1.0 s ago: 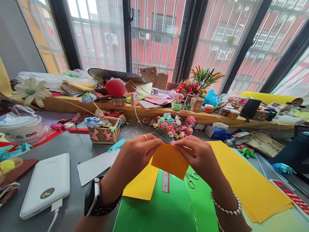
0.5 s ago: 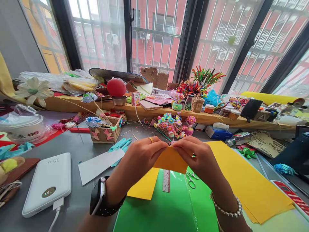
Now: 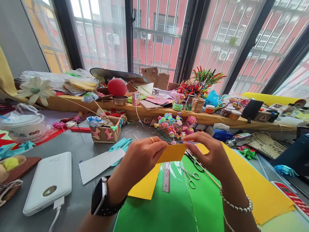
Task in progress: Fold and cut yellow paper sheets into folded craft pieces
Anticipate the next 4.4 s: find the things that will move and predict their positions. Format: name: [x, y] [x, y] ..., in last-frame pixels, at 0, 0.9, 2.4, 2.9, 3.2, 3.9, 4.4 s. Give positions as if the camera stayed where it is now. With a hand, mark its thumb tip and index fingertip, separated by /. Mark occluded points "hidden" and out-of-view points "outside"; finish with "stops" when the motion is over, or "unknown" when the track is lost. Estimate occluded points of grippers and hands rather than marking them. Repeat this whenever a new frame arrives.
small folded yellow paper: [171, 153] [168, 157] [173, 144] [175, 138] [176, 142] [177, 147] [179, 150]
left hand: [164, 148]/[167, 147] [162, 147]/[166, 147] [183, 162]/[171, 123] [164, 140]/[160, 126] [168, 140]/[164, 128] [165, 143]/[169, 127] [171, 148]/[174, 142]
right hand: [187, 144]/[184, 143] [185, 146]/[180, 147] [176, 149]/[175, 152] [200, 136]/[199, 138] [190, 135]/[208, 117] [183, 142]/[181, 141] [179, 145]/[175, 142]

